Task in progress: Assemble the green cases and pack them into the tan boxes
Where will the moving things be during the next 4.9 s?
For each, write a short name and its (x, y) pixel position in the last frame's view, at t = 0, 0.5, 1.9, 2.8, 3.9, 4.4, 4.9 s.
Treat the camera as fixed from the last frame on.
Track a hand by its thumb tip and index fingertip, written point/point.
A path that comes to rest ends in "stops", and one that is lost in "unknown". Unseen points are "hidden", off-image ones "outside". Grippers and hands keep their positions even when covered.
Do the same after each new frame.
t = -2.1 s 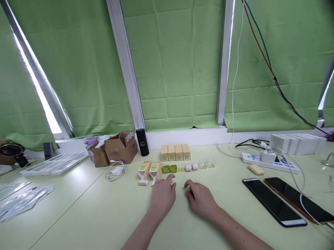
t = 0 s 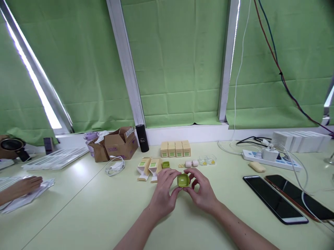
green square case: (183, 181) (182, 179) (181, 178) (184, 178) (179, 177) (173, 171) (174, 172)
left hand: (178, 186)/(181, 175) (178, 184)/(179, 172) (176, 178)/(177, 178) (177, 180)/(177, 189) (180, 184)/(178, 171) (175, 178)/(170, 166) (175, 177)/(170, 167)
right hand: (186, 188)/(184, 173) (186, 185)/(187, 172) (184, 186)/(182, 173) (185, 183)/(183, 178) (187, 176)/(184, 181) (192, 182)/(184, 179) (185, 175)/(181, 173)

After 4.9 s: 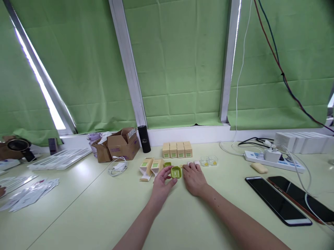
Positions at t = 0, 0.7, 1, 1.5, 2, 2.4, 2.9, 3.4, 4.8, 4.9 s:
green square case: (176, 172) (176, 172) (175, 172) (180, 175) (181, 177) (182, 178) (184, 180) (185, 181) (185, 184) (185, 184)
left hand: (177, 178)/(172, 167) (178, 178)/(173, 167) (176, 177)/(171, 167) (180, 181)/(177, 170) (182, 183)/(179, 172) (183, 184)/(179, 173) (183, 187)/(182, 175) (185, 190)/(185, 177) (188, 193)/(187, 179) (187, 192)/(187, 179)
right hand: (187, 176)/(183, 174) (193, 185)/(186, 189) (193, 182)/(183, 182) (196, 170)/(194, 178) (196, 171)/(193, 176) (192, 175)/(191, 174) (190, 180)/(187, 178) (193, 181)/(187, 180) (191, 182)/(186, 188) (191, 183)/(186, 187)

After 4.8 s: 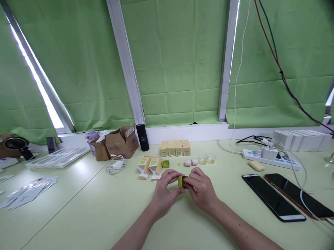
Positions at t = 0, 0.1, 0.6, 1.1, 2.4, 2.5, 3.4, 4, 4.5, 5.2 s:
left hand: (184, 190)/(183, 177) (184, 189)/(183, 176) (182, 188)/(180, 176) (183, 187)/(180, 174) (179, 180)/(178, 185) (178, 180)/(178, 185) (177, 180)/(176, 184) (176, 179)/(174, 184) (172, 174)/(171, 179) (178, 185)/(179, 171)
right hand: (187, 180)/(182, 186) (187, 180)/(182, 185) (189, 185)/(184, 181) (187, 187)/(179, 173) (188, 186)/(181, 177) (187, 185)/(181, 177) (188, 186)/(182, 177) (188, 185)/(182, 176) (189, 182)/(184, 171) (188, 183)/(182, 179)

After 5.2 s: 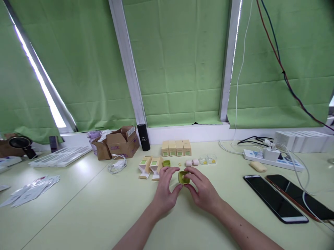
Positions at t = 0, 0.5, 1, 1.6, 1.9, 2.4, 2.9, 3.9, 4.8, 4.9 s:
green square case: (184, 178) (183, 178) (183, 177) (183, 177) (185, 171) (184, 177) (184, 181) (176, 172) (171, 169) (171, 169)
small cream loop: hidden hidden hidden hidden (183, 178) (183, 183) (184, 182) (170, 170) (166, 170) (166, 170)
left hand: (180, 184)/(180, 171) (179, 184)/(181, 173) (178, 183)/(181, 172) (179, 183)/(180, 171) (177, 181)/(179, 170) (179, 184)/(182, 171) (182, 187)/(184, 174) (176, 176)/(177, 171) (166, 168)/(172, 170) (167, 168)/(172, 170)
right hand: (189, 183)/(183, 178) (189, 182)/(180, 179) (189, 182)/(180, 179) (189, 182)/(181, 178) (189, 176)/(186, 174) (188, 174)/(187, 181) (188, 172)/(188, 183) (199, 170)/(196, 167) (201, 164)/(195, 162) (201, 164)/(195, 161)

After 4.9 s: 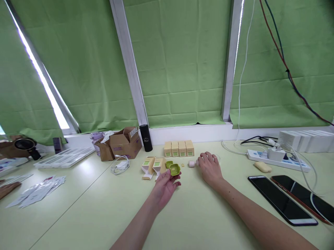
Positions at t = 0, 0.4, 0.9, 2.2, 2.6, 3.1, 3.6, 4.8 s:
green square case: (175, 170) (173, 168) (176, 172) (180, 176) (182, 179) (184, 180) stops
small cream loop: (170, 171) (168, 170) hidden (174, 177) (176, 177) (178, 178) stops
pale pink rounded cube: (198, 162) (193, 162) (191, 176) (190, 175) (190, 178) stops
left hand: (171, 169)/(175, 171) (173, 173)/(172, 168) (179, 180)/(175, 167) (182, 184)/(179, 171) (182, 187)/(182, 173) (183, 188)/(184, 175) stops
right hand: (205, 165)/(199, 162) (195, 162)/(193, 162) (193, 176)/(192, 172) (189, 175)/(189, 171) (187, 177)/(186, 177) (187, 177)/(185, 179) (187, 175)/(184, 180) (189, 175)/(185, 177)

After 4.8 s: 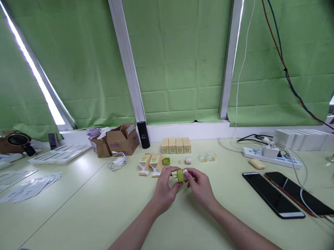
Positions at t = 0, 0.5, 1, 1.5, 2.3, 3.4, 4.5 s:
green square case: (181, 176) (181, 176) (180, 174) (176, 169) (178, 174) (178, 173) (177, 175)
left hand: (179, 182)/(180, 171) (179, 183)/(181, 172) (179, 181)/(181, 165) (180, 176)/(179, 164) (182, 177)/(183, 164) (185, 176)/(183, 166) (185, 177)/(183, 166)
right hand: (184, 171)/(181, 173) (184, 172)/(181, 174) (183, 172)/(181, 167) (181, 177)/(179, 172) (185, 179)/(178, 172) stops

